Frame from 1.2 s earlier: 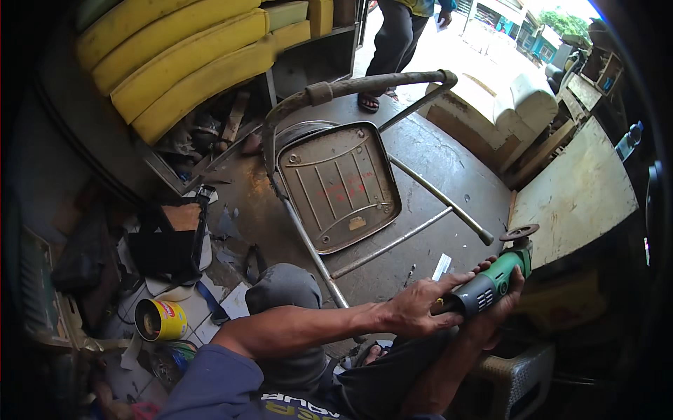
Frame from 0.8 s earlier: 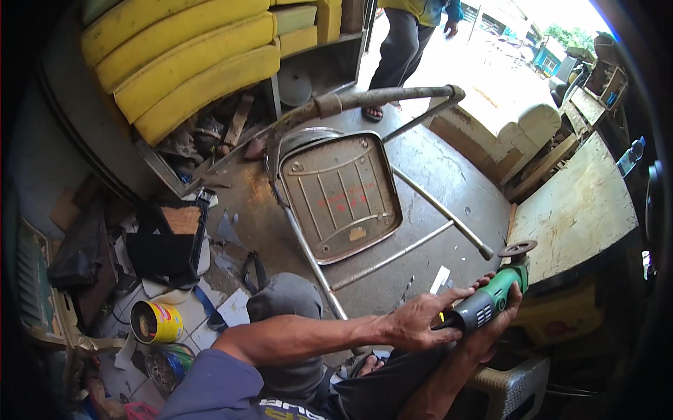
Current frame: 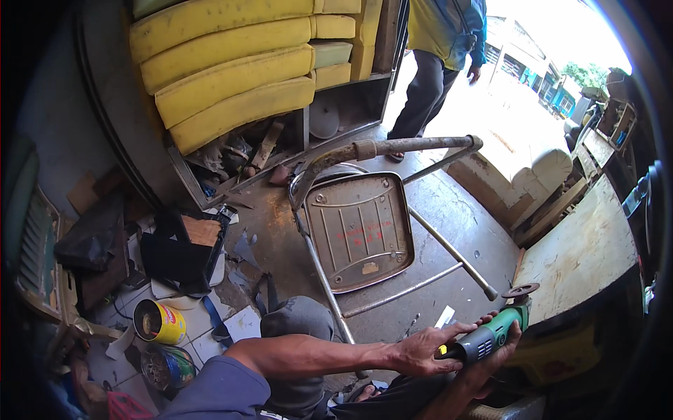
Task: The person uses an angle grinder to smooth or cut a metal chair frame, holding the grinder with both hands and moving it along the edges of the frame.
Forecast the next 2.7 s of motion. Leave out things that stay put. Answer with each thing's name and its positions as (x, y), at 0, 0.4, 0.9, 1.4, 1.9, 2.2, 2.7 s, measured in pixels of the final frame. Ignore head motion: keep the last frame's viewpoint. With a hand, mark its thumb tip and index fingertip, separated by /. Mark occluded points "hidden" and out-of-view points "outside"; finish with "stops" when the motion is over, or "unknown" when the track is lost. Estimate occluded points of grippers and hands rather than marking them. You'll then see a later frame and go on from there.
left hand: (458, 368)/(475, 327) (456, 368)/(473, 327) (448, 362)/(463, 323) (444, 361)/(460, 322) stops

